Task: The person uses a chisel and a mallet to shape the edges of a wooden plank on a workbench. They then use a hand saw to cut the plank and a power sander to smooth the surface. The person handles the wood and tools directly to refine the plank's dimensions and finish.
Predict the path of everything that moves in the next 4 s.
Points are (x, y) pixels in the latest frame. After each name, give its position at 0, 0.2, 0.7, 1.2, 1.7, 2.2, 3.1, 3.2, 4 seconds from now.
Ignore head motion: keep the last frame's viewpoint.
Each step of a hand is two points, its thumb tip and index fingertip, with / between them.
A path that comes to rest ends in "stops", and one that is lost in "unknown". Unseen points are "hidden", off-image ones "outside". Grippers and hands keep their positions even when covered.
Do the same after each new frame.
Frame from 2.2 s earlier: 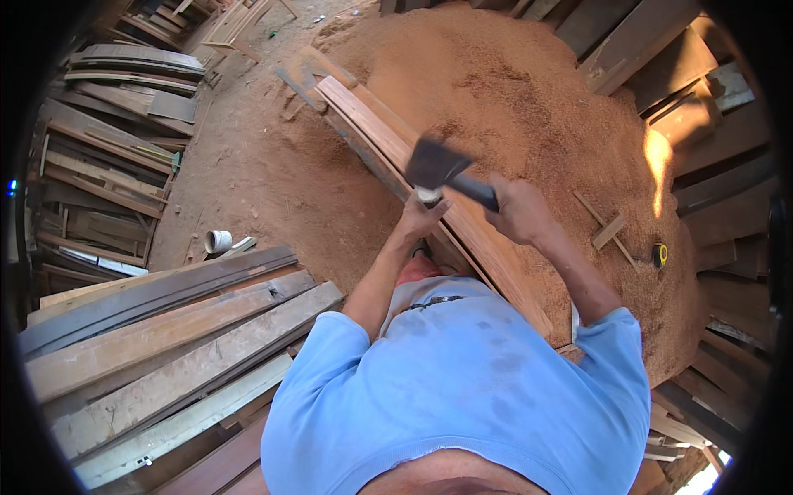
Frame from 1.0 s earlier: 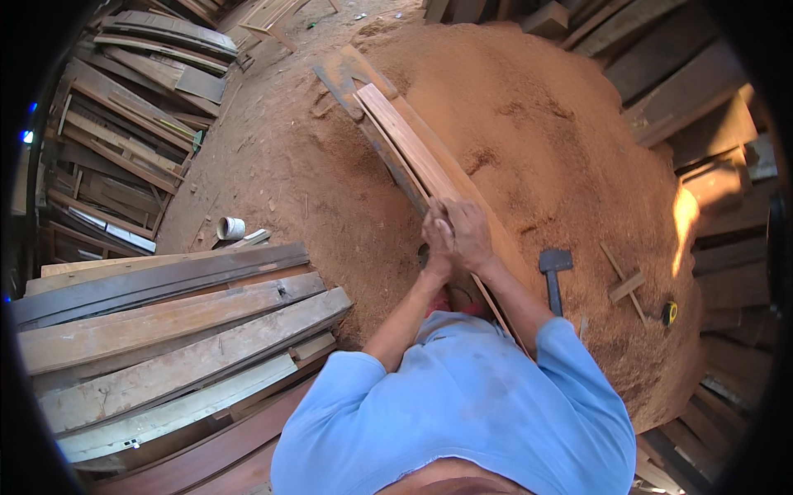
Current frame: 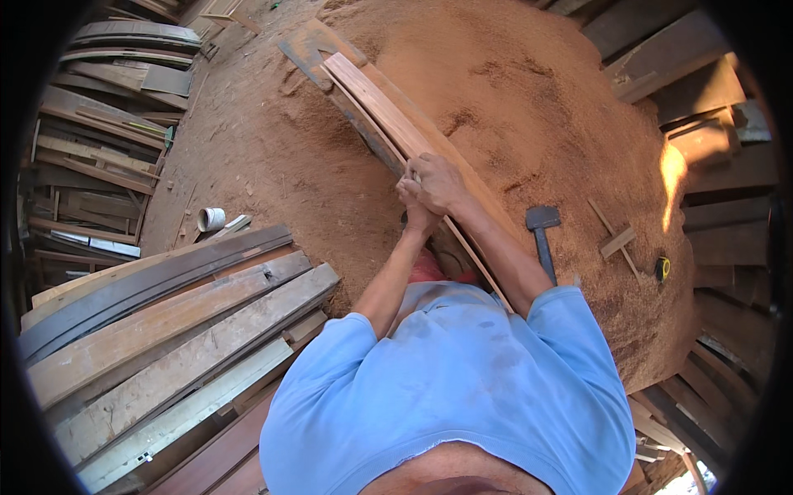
black-handled chisel with a pale cap: (415, 181) (426, 199) (452, 227) (413, 173) (435, 189) (408, 164) (397, 152) (397, 151) (460, 207)
long reddish wooden plank: (428, 163) (437, 182) (437, 183) (417, 146) (432, 162) (447, 187) stops
left hand: (442, 189)/(424, 168) (455, 215)/(446, 198) (414, 171)/(406, 167) (384, 128)/(381, 130) (414, 192)/(396, 169) (447, 201)/(433, 174) (418, 161)/(395, 149) (418, 161)/(397, 147) (480, 208)/(475, 210)
right hand: (408, 183)/(417, 176) (420, 205)/(430, 200) (444, 229)/(454, 231) (409, 176)/(420, 178) (430, 153)/(445, 130) (399, 164)/(408, 164) (495, 158)/(500, 156) (511, 177)/(517, 176) (544, 253)/(546, 247)

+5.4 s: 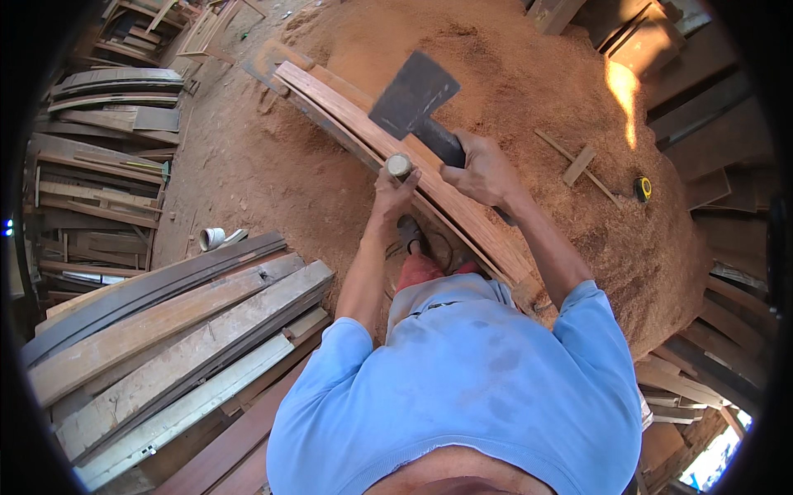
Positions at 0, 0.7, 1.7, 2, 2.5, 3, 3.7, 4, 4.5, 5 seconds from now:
dark hatchet used as a mallet: (434, 130) (491, 183) (504, 196) stops
black-handled chisel with a pale cap: (398, 173) (389, 179) (380, 166) (363, 148) (366, 153) (364, 145) (360, 144) (367, 149) (425, 203) (429, 193)
left hand: (417, 171)/(411, 167) (410, 158)/(399, 163) (457, 227)/(437, 213) (457, 229)/(447, 223) (460, 233)/(451, 229) (463, 229)/(451, 229) (456, 223)/(447, 223) (457, 220)/(449, 219) (452, 227)/(447, 218) (452, 214)/(447, 201)
right hand: (447, 169)/(451, 152) (485, 214)/(492, 206) (380, 172)/(378, 165) (370, 157)/(365, 151) (373, 161)/(369, 159) (368, 151)/(365, 149) (357, 144)/(358, 138) (365, 158)/(364, 152) (432, 220)/(432, 211) (425, 200)/(431, 189)

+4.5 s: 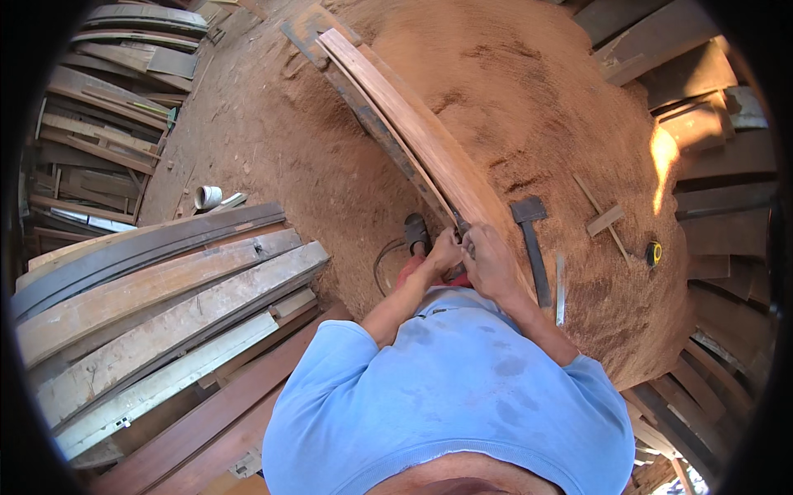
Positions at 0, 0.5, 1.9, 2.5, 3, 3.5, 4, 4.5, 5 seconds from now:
black-handled chisel with a pale cap: (463, 230) (470, 222) (471, 239) (478, 240) (473, 231) (475, 238) (475, 229) (481, 240) (497, 229)
long reddish wooden plank: (436, 160) (436, 160) (436, 160) (436, 160) (442, 159) (441, 167) (446, 173) (441, 170) (451, 163)
left hand: (471, 247)/(466, 236) (478, 238)/(474, 223) (458, 190)/(451, 158) (457, 165)/(447, 147) (466, 173)/(457, 165) (465, 174)/(455, 164) (464, 174)/(455, 162) (463, 174)/(454, 164) (468, 170)/(460, 160)
right hand: (466, 249)/(469, 240) (465, 228)/(472, 218) (471, 245)/(472, 235) (478, 260)/(482, 250) (475, 245)/(482, 241) (480, 249)/(486, 253) (473, 233)/(481, 234) (499, 239)/(504, 241) (518, 223)/(519, 230)

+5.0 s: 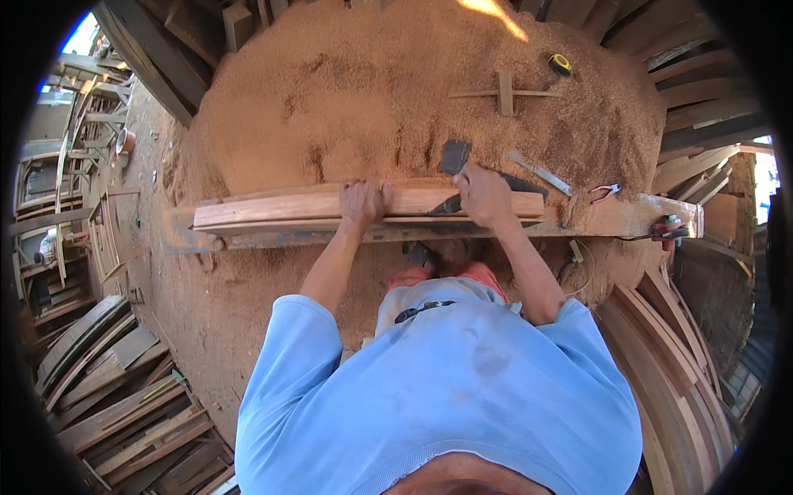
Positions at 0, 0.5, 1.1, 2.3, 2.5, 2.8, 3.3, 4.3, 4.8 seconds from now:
dark hatchet used as a mallet: (468, 165) (468, 165) (468, 165) (468, 165) (477, 170) (469, 170) (468, 134) (489, 210) (514, 185)
black-handled chisel with a pale cap: (452, 205) (499, 222) (467, 226) (470, 219) (436, 227) (436, 228) (439, 224) (446, 232) (434, 233)
long reddish wooden plank: (370, 203) (372, 215) (373, 215) (397, 218) stops
left hand: (386, 190)/(373, 191) (383, 196)/(371, 197) (385, 196)/(373, 198) (481, 228)/(467, 194) (456, 219)/(437, 204) (445, 207)/(436, 208) (450, 203)/(445, 202) (453, 209)/(439, 206) (437, 212)/(428, 215)
right hand: (458, 184)/(466, 185) (519, 202)/(523, 206) (472, 212)/(478, 209) (462, 203)/(461, 198) (489, 177)/(493, 162) (501, 194)/(500, 174) (509, 181)/(503, 161) (492, 195)/(480, 180) (508, 194)/(508, 181)

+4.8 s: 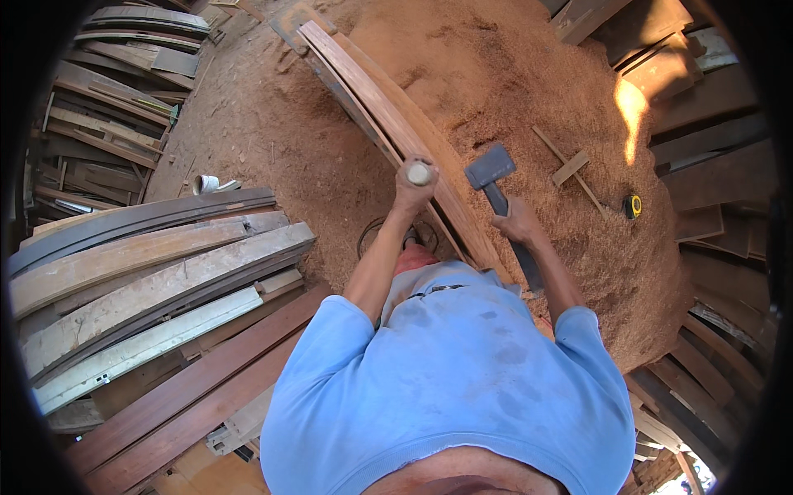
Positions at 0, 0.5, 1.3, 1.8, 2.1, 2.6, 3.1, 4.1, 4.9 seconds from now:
dark hatchet used as a mallet: (497, 198) (506, 223) (502, 214) stops
black-handled chisel with a pale cap: (418, 178) (406, 164) (416, 174) (430, 168) (427, 186) (462, 205) (485, 171) (484, 147) (484, 147)
long reddish wooden plank: (410, 141) (410, 141) (410, 141) (396, 124) (395, 130) (396, 137) (405, 140) stops
left hand: (435, 168)/(428, 165) (426, 159)/(419, 156) (433, 165)/(426, 165) (447, 174)/(440, 172) (446, 178)/(436, 177) (482, 218)/(484, 194) (463, 248)/(432, 225) (458, 265)/(454, 246) (467, 258)/(453, 238)
right hand: (492, 220)/(503, 216) (491, 230)/(504, 214) (462, 247)/(478, 218) (466, 245)/(480, 222) (462, 244)/(479, 226) (482, 196)/(463, 196) (486, 170)/(491, 163) (454, 232)/(475, 213) (454, 228)/(474, 207)

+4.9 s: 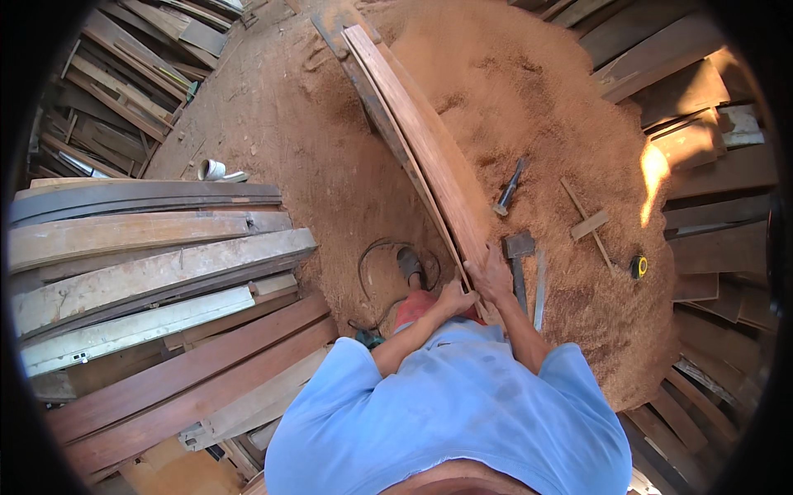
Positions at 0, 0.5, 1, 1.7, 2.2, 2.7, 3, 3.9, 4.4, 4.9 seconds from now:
dark hatchet used as a mallet: (517, 264) (517, 264) (517, 264) (517, 264) (517, 263) (517, 263) (517, 240) (387, 19) outside outside
black-handled chisel with a pale cap: (511, 188) (511, 188) (503, 181) (397, 128) (423, 127) (350, 83) (357, 53) (379, 77) stops
long reddish wooden plank: (436, 168) (431, 167) (422, 144) stops
left hand: (476, 292)/(464, 270) (470, 291)/(466, 273) (433, 227)/(426, 198) (380, 112)/(386, 114) (421, 139)/(418, 125) (364, 68)/(362, 67) (376, 47)/(371, 46) (401, 69)/(395, 71) (396, 81)/(390, 78) (394, 83)/(393, 77)
right hand: (471, 262)/(492, 244) (485, 217)/(494, 198) (502, 202)/(509, 201) (428, 158)/(423, 148) (499, 149)/(476, 151) (511, 287)/(523, 284) (509, 259)/(513, 258) (410, 62)/(419, 51) (390, 2)/(396, 2) outside

